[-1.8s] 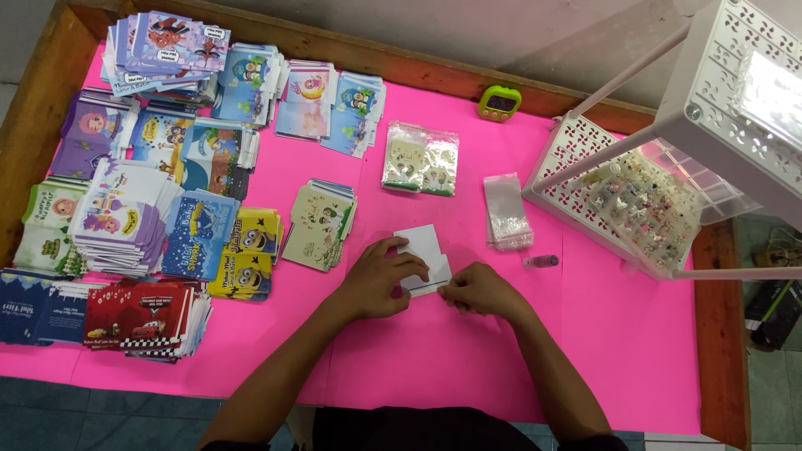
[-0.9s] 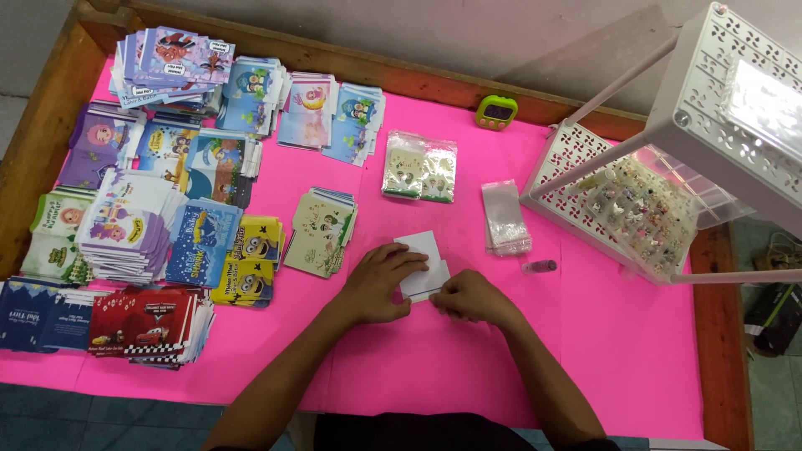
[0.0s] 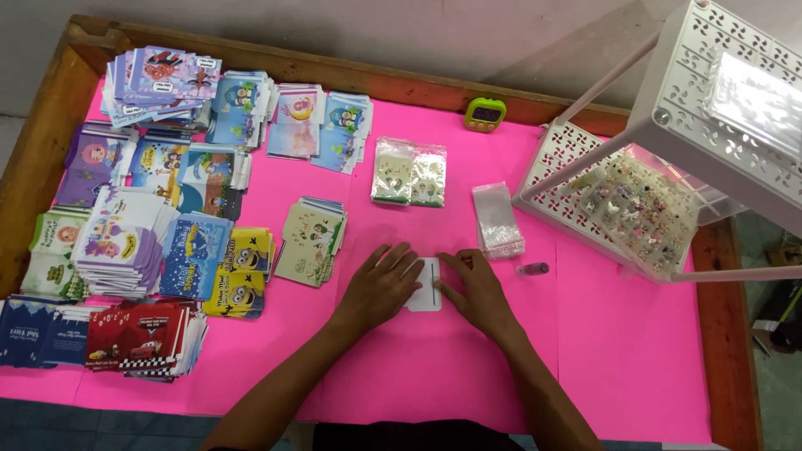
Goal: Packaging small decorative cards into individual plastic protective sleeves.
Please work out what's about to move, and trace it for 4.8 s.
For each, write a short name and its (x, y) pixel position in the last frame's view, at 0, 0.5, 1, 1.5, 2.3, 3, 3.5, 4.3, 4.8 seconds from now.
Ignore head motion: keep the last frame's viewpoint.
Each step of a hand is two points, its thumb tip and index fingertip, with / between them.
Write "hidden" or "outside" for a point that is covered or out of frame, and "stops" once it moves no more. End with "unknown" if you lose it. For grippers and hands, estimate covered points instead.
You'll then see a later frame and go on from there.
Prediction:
right hand: (439, 281)/(439, 255) (440, 282)/(439, 258) (453, 285)/(440, 268) (454, 294)/(439, 267) (453, 292)/(432, 268) (466, 291)/(440, 269) (462, 285)/(445, 268) (414, 266)/(426, 276) (439, 264)/(449, 275)

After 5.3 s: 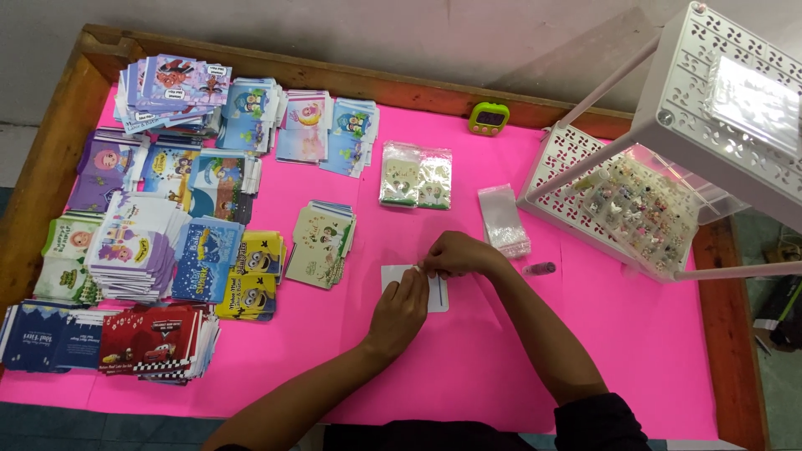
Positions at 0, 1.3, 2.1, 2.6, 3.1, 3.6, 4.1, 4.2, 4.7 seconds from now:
pale green illustrated card with white back: (415, 288) (424, 294) (426, 314) (434, 311) (433, 312) (427, 311) (427, 301) (428, 301) (425, 280)
left hand: (414, 286)/(422, 274) (428, 288)/(419, 270) (425, 280)/(425, 279) (421, 296)/(417, 294) (427, 288)/(427, 287) (426, 276)/(426, 278) (417, 267)/(416, 271) (418, 267)/(417, 271) (403, 253)/(403, 251)
right hand: (426, 267)/(434, 277) (440, 277)/(438, 266) (438, 276)/(433, 277) (445, 272)/(443, 276) (443, 272)/(439, 272) (440, 280)/(436, 279) (456, 279)/(452, 276) (457, 279)/(453, 277) (449, 290)/(437, 283)

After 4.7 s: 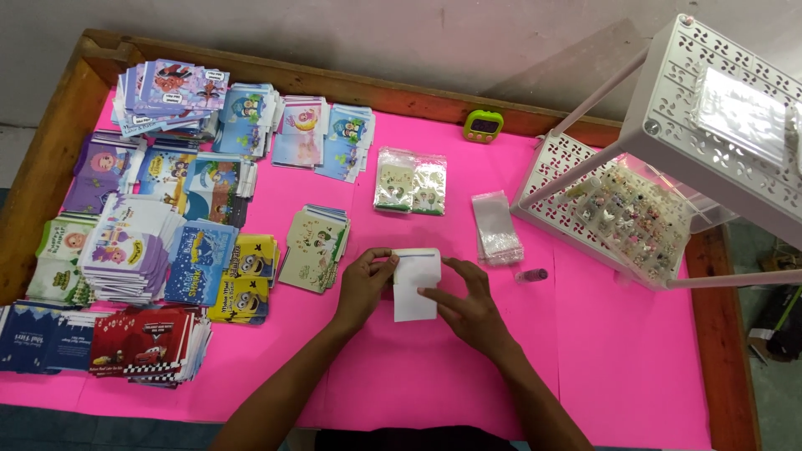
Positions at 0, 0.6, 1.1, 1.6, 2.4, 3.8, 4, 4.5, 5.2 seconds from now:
pale green illustrated card with white back: (416, 284) (435, 272) (437, 274) (437, 273) (440, 273) stops
left hand: (395, 258)/(396, 256) (408, 286)/(408, 246) (417, 286)/(405, 247) (414, 282)/(402, 246) (417, 281)/(426, 263) stops
right hand: (440, 295)/(428, 288) (442, 283)/(445, 287) (443, 281)/(466, 264) (446, 278)/(470, 262) (448, 276)/(470, 262) (428, 292)/(453, 260) (428, 293)/(451, 262) (427, 293)/(447, 263) (430, 290)/(439, 273)

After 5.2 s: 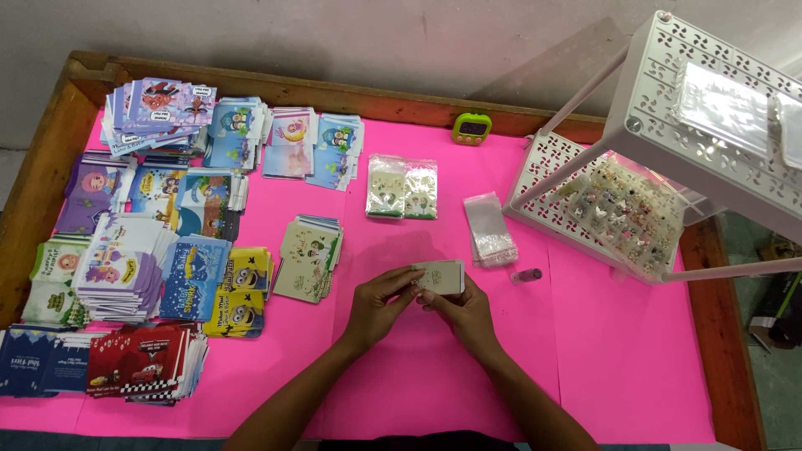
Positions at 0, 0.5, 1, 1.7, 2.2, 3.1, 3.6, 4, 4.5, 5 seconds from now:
pale green illustrated card with white back: (439, 278) (435, 277) (434, 277) (432, 277) (433, 277) (433, 278) (430, 275) (426, 270) (428, 275) (428, 304)
left hand: (416, 287)/(421, 270) (412, 286)/(418, 270) (412, 287)/(418, 270) (413, 288)/(416, 269) (411, 287)/(415, 268) (411, 287)/(416, 269) (408, 285)/(413, 267) (404, 281)/(406, 264) (404, 283)/(401, 272) (400, 281)/(408, 279)
right hand: (423, 294)/(432, 277) (425, 295)/(435, 275) (423, 293)/(432, 279) (426, 293)/(431, 279) (428, 291)/(430, 280) (431, 291)/(435, 274) (434, 289)/(438, 269) (438, 286)/(438, 265) (447, 281)/(443, 267) (432, 296)/(429, 289)

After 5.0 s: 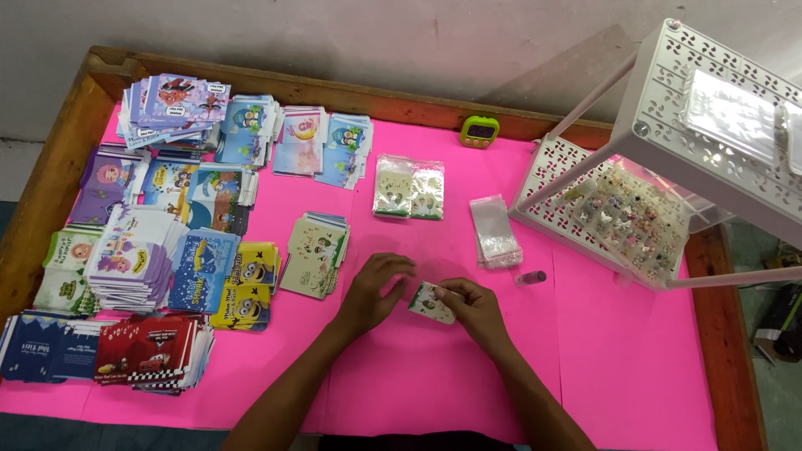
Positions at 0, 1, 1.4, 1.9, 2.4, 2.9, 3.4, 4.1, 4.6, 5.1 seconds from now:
pale green illustrated card with white back: (434, 302) (428, 315) (414, 300) (415, 305) (425, 319) (415, 299) (433, 330) (423, 280) (436, 274) (439, 272)
left hand: (407, 278)/(415, 276) (418, 287)/(420, 288) (403, 272)/(406, 275) (407, 284)/(406, 283) (418, 294)/(418, 295) (396, 274)/(396, 276) (427, 300)/(427, 302) (397, 265)/(399, 264) (423, 284)/(422, 276) (422, 283)/(419, 276)
right hand: (437, 294)/(435, 288) (427, 297)/(426, 297) (433, 299)/(430, 299) (443, 290)/(437, 283) (428, 302)/(423, 308) (446, 298)/(442, 303) (436, 308)/(433, 319) (430, 292)/(430, 281) (430, 294)/(447, 263) (441, 292)/(459, 262)

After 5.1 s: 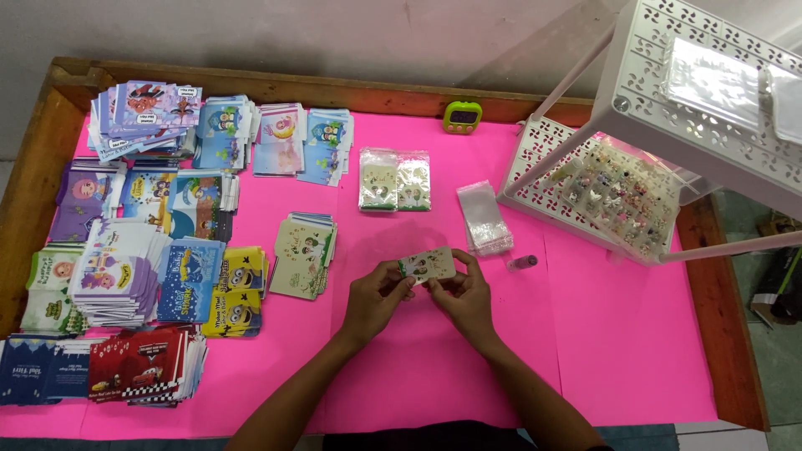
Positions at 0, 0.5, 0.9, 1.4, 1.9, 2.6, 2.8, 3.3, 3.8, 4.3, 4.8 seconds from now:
pale green illustrated card with white back: (427, 266) (422, 276) (427, 297) (410, 297) (423, 282) (410, 274) (411, 271) (413, 272) (412, 277) (408, 274) (422, 272)
clear plastic sleeve: hidden hidden hidden hidden hidden (479, 212) (479, 213) (479, 216) (388, 243) (364, 241) (363, 249)
left hand: (411, 278)/(408, 271) (401, 278)/(403, 272) (411, 292)/(405, 279) (404, 277)/(398, 279) (405, 279)/(401, 270) (399, 274)/(392, 258) (397, 277)/(396, 262) (407, 287)/(409, 271) (387, 264)/(396, 254) (378, 256)/(379, 248) (377, 254)/(376, 246)
right hand: (432, 285)/(448, 253) (460, 266)/(467, 243) (429, 288)/(425, 283) (428, 290)/(425, 289) (445, 279)/(442, 278) (455, 253)/(471, 233) (445, 253)/(472, 231) (442, 257)/(468, 228) (424, 284)/(421, 267) (408, 290)/(423, 263) (434, 272)/(440, 264)

